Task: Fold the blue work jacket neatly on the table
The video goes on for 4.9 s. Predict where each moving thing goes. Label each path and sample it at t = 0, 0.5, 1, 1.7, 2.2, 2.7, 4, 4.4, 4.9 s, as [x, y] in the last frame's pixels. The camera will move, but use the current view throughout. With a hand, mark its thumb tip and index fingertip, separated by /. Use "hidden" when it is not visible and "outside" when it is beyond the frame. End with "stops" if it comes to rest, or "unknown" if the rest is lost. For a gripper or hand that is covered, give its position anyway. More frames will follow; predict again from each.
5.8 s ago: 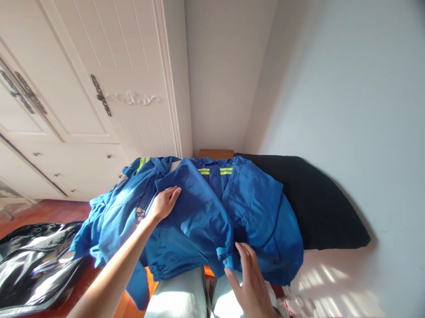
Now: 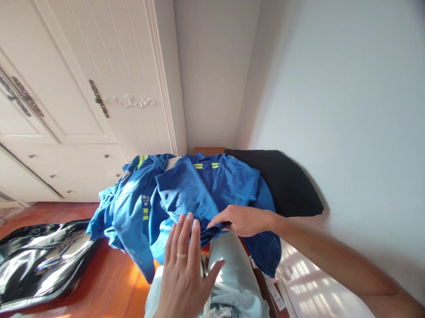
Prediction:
blue work jacket with yellow stripes: [209, 203] [210, 196] [209, 193] [207, 175] [208, 182] [209, 191] [209, 189] [208, 186] [209, 196]
left hand: [213, 254]/[198, 227] [200, 196]/[197, 197] [202, 191]/[197, 192] [200, 159]/[199, 160] unknown
right hand: [223, 228]/[206, 232] [221, 194]/[219, 195] [226, 198]/[214, 188] [216, 159]/[212, 158] unknown

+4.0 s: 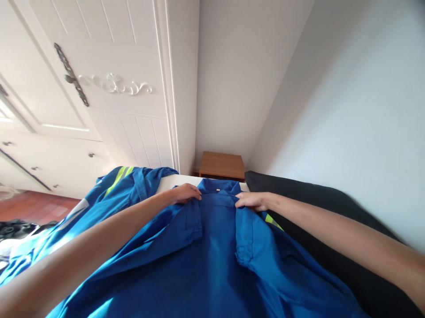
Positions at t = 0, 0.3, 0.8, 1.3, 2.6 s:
blue work jacket with yellow stripes: [218, 256] [218, 276] [217, 263] [214, 272] [220, 269]
left hand: [205, 200]/[200, 197] [200, 221]/[203, 215] [201, 193]/[199, 192] [196, 198]/[189, 183] [175, 218]/[174, 196]
right hand: [237, 212]/[231, 208] [245, 228]/[237, 224] [229, 197]/[232, 201] [226, 192]/[228, 197] [280, 200]/[281, 184]

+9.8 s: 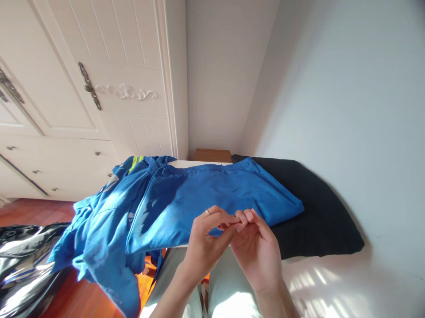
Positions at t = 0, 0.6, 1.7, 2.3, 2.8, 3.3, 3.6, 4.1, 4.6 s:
blue work jacket with yellow stripes: [209, 196] [209, 196] [220, 203] [214, 201] [210, 205] stops
left hand: [241, 226]/[242, 226] [226, 227]/[228, 230] [163, 223]/[160, 216] [154, 218]/[147, 212] [149, 225]/[148, 217] [139, 218]/[145, 207] [138, 215]/[136, 203] unknown
right hand: [250, 213]/[252, 220] [245, 221]/[242, 231] [240, 255]/[234, 250] [235, 213]/[232, 207] [288, 203]/[288, 197] [307, 208]/[315, 193] [218, 187]/[217, 171] [235, 179]/[233, 174] [236, 174]/[236, 167]

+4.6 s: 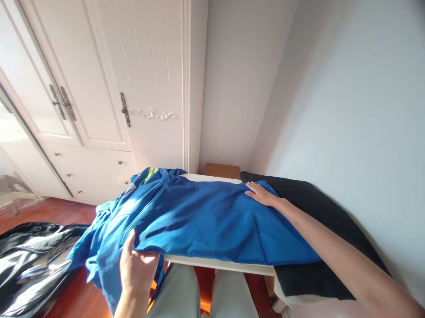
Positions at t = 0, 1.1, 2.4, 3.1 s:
left hand: [142, 228]/[146, 218] [153, 236]/[153, 226] [165, 241]/[159, 243] [150, 239]/[154, 228]
right hand: [244, 191]/[244, 184] [188, 196]/[190, 188] [223, 192]/[225, 186] [225, 184]/[227, 182]

